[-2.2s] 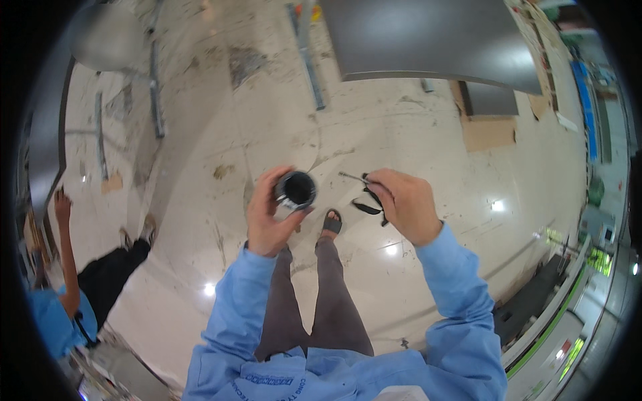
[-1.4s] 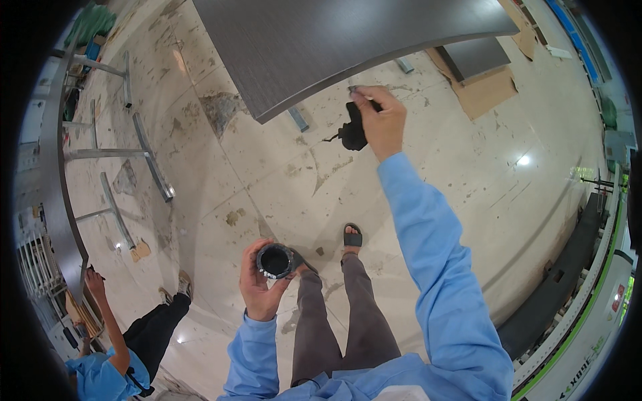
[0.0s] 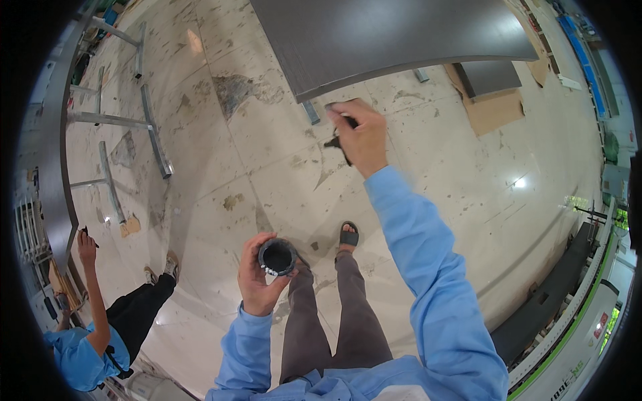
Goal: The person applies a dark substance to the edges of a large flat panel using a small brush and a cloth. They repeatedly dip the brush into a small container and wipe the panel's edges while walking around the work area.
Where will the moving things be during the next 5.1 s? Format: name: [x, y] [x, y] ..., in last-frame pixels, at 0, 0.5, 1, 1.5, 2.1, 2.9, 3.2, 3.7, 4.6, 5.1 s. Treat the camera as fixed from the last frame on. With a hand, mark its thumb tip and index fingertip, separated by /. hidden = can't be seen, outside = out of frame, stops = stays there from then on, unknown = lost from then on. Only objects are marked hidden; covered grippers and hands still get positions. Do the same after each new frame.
small jar of dark paint: [277, 258] [271, 262] [267, 264] [267, 264] [265, 267] [264, 269] [268, 270] [278, 273] [270, 273] [269, 274]
small thin brush: [329, 104] [342, 103] [357, 96] [338, 100] [309, 112] [363, 91] [391, 83] [332, 115] [333, 107] [333, 104]
black cloth rag: [343, 140] [341, 146] [356, 142] [338, 143] [313, 149] [358, 140] [383, 128] [348, 152] stops
left hand: [297, 273]/[269, 237] [290, 277]/[263, 241] [289, 279]/[259, 243] [286, 280]/[258, 244] [285, 283]/[256, 247] [287, 285]/[257, 247] [291, 284]/[261, 247] [298, 285]/[270, 250] [289, 286]/[259, 251] [289, 288]/[258, 252]
right hand: [340, 110]/[341, 105] [344, 111]/[346, 106] [355, 108]/[357, 103] [342, 111]/[342, 106] [318, 118]/[319, 113] [372, 99]/[374, 96] [399, 91]/[402, 89] [345, 125]/[343, 119] [341, 115]/[339, 111] [342, 113]/[341, 108]

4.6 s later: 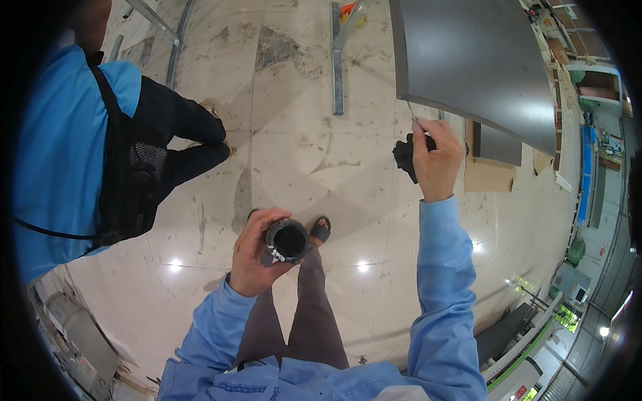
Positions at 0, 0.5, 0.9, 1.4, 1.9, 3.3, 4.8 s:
small thin brush: [414, 117] [414, 115] [406, 115] [415, 113] [410, 114] outside hidden
black cloth rag: [406, 156] [404, 156] [400, 159] [406, 155] [400, 155] outside hidden
right hand: [417, 127]/[417, 123] [418, 126]/[419, 122] [411, 127]/[412, 123] [418, 122]/[417, 119] [414, 122]/[413, 119] outside unknown

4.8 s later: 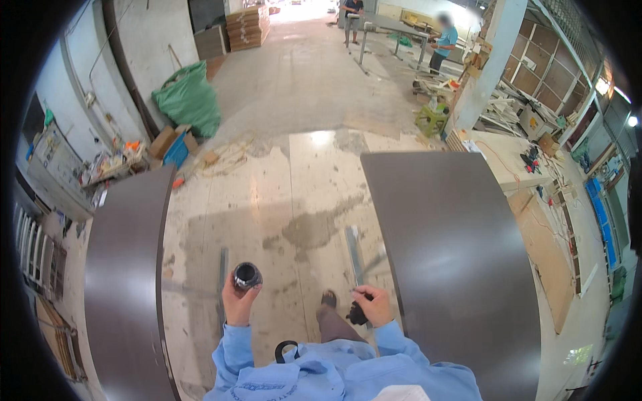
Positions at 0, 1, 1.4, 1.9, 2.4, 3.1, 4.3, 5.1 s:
small jar of dark paint: [247, 277] [324, 82] [382, 76] [445, 100] [466, 113] stops
small thin brush: [355, 287] [385, 119] [421, 126] [467, 158] [468, 169] stops
black cloth rag: [357, 314] [374, 129] [409, 129] [453, 154] [456, 161] stops
left hand: [259, 286]/[245, 268] [326, 88]/[326, 80] [381, 80]/[384, 76] [443, 101]/[447, 100] [462, 112]/[469, 116] stops
right hand: [353, 294]/[354, 292] [382, 121]/[383, 124] [419, 127]/[419, 130] [464, 156]/[464, 160] [467, 166]/[466, 169] stops

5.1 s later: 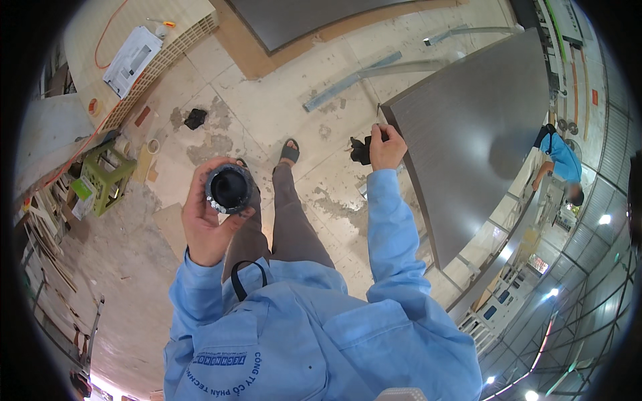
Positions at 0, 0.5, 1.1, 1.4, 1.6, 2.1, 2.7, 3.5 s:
small thin brush: [377, 121] [385, 123] [382, 123] [380, 120] [366, 122] [398, 117] [402, 114] [416, 103]
black cloth rag: [360, 150] [367, 151] [365, 151] [361, 151] [356, 152] [394, 147] [396, 145] [403, 143]
right hand: [378, 126]/[379, 126] [381, 127]/[383, 128] [382, 129]/[383, 129] [378, 126]/[380, 127] [369, 129]/[372, 130] [403, 121]/[405, 119] [407, 118]/[410, 115] [417, 110]/[419, 108]

